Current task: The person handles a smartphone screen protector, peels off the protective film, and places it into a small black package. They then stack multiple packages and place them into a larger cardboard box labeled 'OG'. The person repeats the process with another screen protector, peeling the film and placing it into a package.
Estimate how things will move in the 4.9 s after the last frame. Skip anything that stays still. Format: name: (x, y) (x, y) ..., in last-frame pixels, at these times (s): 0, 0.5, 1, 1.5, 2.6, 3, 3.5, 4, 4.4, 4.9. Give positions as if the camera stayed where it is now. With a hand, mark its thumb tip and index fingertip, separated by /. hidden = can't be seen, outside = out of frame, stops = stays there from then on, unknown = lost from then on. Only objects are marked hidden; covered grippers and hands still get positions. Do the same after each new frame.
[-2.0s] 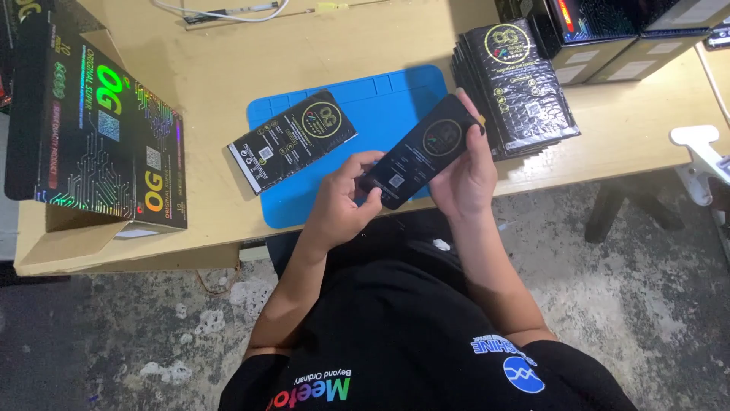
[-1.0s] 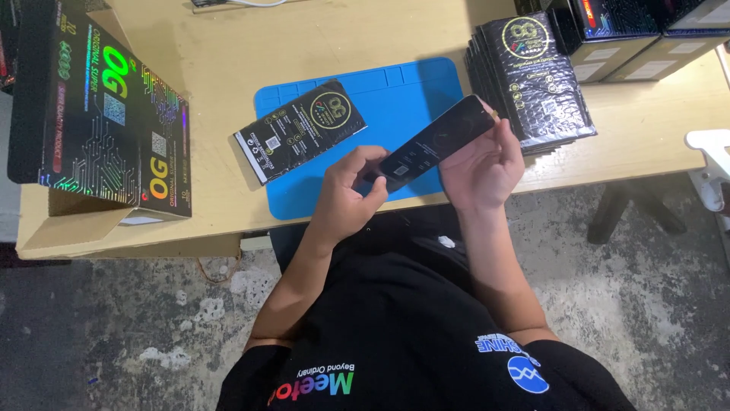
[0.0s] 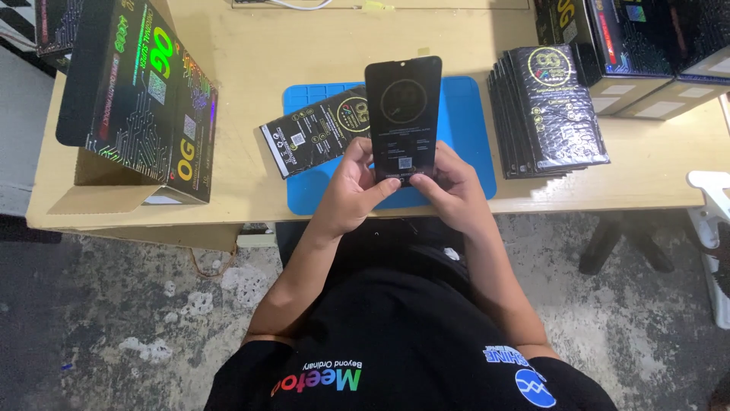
phone screen panel: (404, 119) (381, 115) (389, 114) (398, 114) (407, 122) (403, 116) (412, 115) (414, 117) (410, 114) (417, 109)
left hand: (399, 180)/(388, 154) (393, 175)/(379, 153) (390, 170)/(376, 150) (394, 172)/(382, 152) (395, 176)/(385, 156) (388, 170)/(379, 152) (392, 174)/(382, 153) (391, 173)/(384, 153) (392, 173)/(382, 150) (402, 173)/(391, 123)
right hand: (410, 172)/(402, 161) (401, 160)/(390, 155) (446, 145)/(402, 146) (427, 152)/(402, 139) (417, 154)/(403, 150) (453, 138)/(400, 138) (429, 144)/(403, 138) (432, 145)/(410, 132) (430, 155)/(412, 129) (419, 158)/(414, 135)

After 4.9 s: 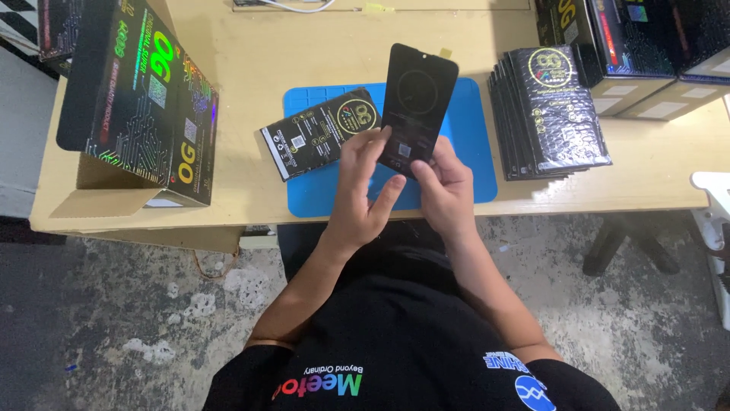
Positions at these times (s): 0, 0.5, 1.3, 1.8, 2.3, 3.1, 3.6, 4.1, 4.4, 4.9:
phone screen panel: (414, 112) (348, 115) (337, 120) (343, 122) (341, 124) (352, 125) (345, 119) (319, 115) (302, 121) (302, 120)
left hand: (400, 175)/(388, 126) (344, 158)/(368, 129) (348, 206)/(352, 135) (353, 207)/(358, 136) (350, 206)/(355, 134) (353, 172)/(371, 133) (357, 167)/(364, 127) (341, 150)/(340, 120) (327, 151)/(317, 119) (328, 154)/(321, 119)
right hand: (417, 160)/(412, 138) (376, 201)/(376, 155) (378, 214)/(362, 192) (392, 204)/(374, 189) (393, 207)/(373, 190) (383, 222)/(361, 199) (384, 222)/(360, 197) (379, 220)/(363, 213) (386, 222)/(376, 223) (403, 220)/(394, 228)

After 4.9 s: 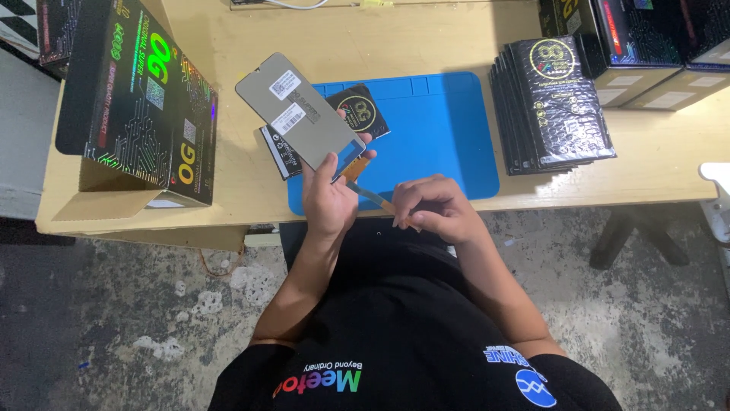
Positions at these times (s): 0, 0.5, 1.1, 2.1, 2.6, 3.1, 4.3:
phone screen panel: (301, 118) (369, 118) (382, 127) (376, 125) (372, 118) (378, 117) (378, 120)
left hand: (328, 151)/(320, 116) (369, 177)/(380, 144) (382, 189)/(391, 146) (379, 188)/(384, 140) (381, 179)/(370, 123) (393, 180)/(379, 125) (387, 183)/(381, 125)
right hand: (405, 218)/(396, 226) (402, 222)/(385, 189) (393, 217)/(390, 183) (414, 200)/(415, 163) (370, 202)/(407, 124) (370, 196)/(414, 123) (415, 187)/(400, 182)

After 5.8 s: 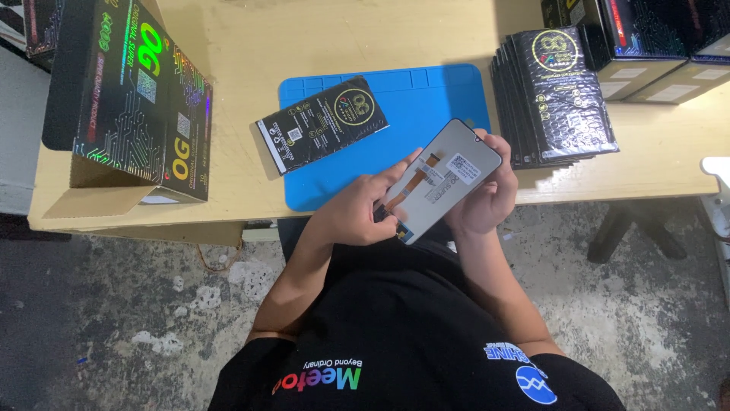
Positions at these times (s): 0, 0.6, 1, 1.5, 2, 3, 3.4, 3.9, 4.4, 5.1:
phone screen panel: (439, 180) (441, 184) (443, 154) (424, 135) (430, 139) (437, 135) (430, 141) (402, 184) (398, 193) (437, 140)
left hand: (393, 224)/(421, 158) (395, 221)/(425, 156) (403, 206)/(424, 141) (404, 194)/(402, 126) (421, 216)/(411, 129) (427, 205)/(442, 175) (421, 213)/(443, 203) (396, 198)/(407, 180) (381, 171)/(383, 148) (407, 194)/(426, 156)
right hand: (506, 162)/(496, 135) (507, 171)/(487, 133) (501, 139)/(512, 113) (437, 156)/(464, 105) (427, 159)/(466, 98) (434, 155)/(450, 95) (425, 165)/(441, 98) (407, 211)/(404, 129) (405, 223)/(402, 137) (426, 160)/(444, 106)

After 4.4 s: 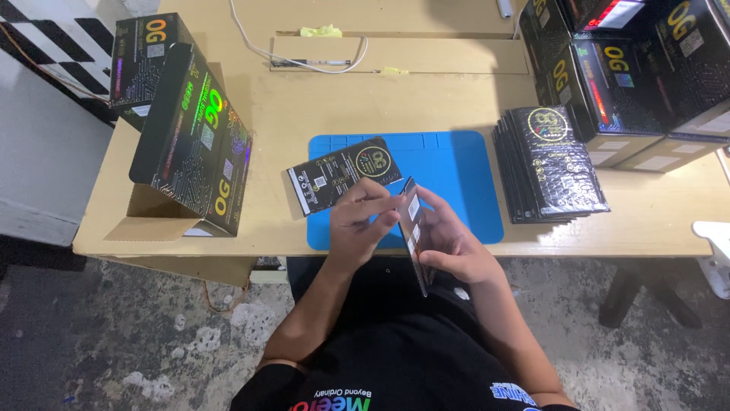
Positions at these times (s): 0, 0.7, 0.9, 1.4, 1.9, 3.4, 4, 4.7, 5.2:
phone screen panel: (413, 234) (447, 190) (453, 182) (458, 189) (458, 186) (440, 200) hidden hidden hidden
black padded OG pouch: (343, 175) (343, 175) (343, 175) (343, 175) (357, 185) (372, 194) (347, 183) (425, 184) (546, 155)
left hand: (399, 213)/(402, 193) (419, 236)/(438, 203) (429, 237)/(443, 205) (395, 222)/(400, 161) (376, 216)/(351, 149) (391, 230)/(371, 160) (380, 224)/(322, 144) (460, 246)/(414, 164) (518, 217)/(510, 141)
right hand: (417, 262)/(418, 186) (438, 207)/(453, 162) (452, 209)/(446, 174) (448, 207)/(452, 185) (451, 210)/(458, 191) (418, 235)/(418, 201) (411, 245)/(404, 199) (419, 254)/(432, 205) (561, 205)/(605, 156)

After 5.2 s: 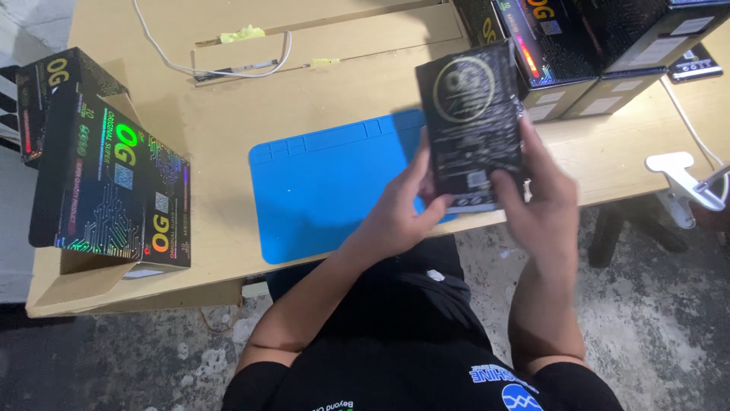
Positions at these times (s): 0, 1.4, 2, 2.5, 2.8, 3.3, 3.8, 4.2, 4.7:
black padded OG pouch: (472, 128) (480, 102) (353, 182) (358, 195) (354, 189) (359, 181) (372, 173) stops
stack of black padded pouches: hidden (473, 107) (344, 144) (356, 153) (351, 150) (358, 146) (368, 142) stops
open black OG cardboard box: (112, 180) (112, 180) (112, 180) (112, 180) (112, 180) (112, 180) (112, 180) (142, 169) (150, 179)
left hand: (454, 198)/(432, 121) (467, 170)/(432, 102) (335, 206)/(289, 138) (339, 216)/(287, 149) (336, 215)/(282, 150) (336, 213)/(292, 147) (139, 308)/(150, 297) (149, 239)/(116, 249) (138, 232)/(148, 235)
right hand: (497, 177)/(526, 120) (499, 134)/(489, 117) (366, 193)/(366, 142) (354, 205)/(358, 165) (357, 199)/(361, 162) (353, 211)/(341, 171) (364, 194)/(351, 162) (370, 191)/(356, 154) (367, 193)/(356, 161)

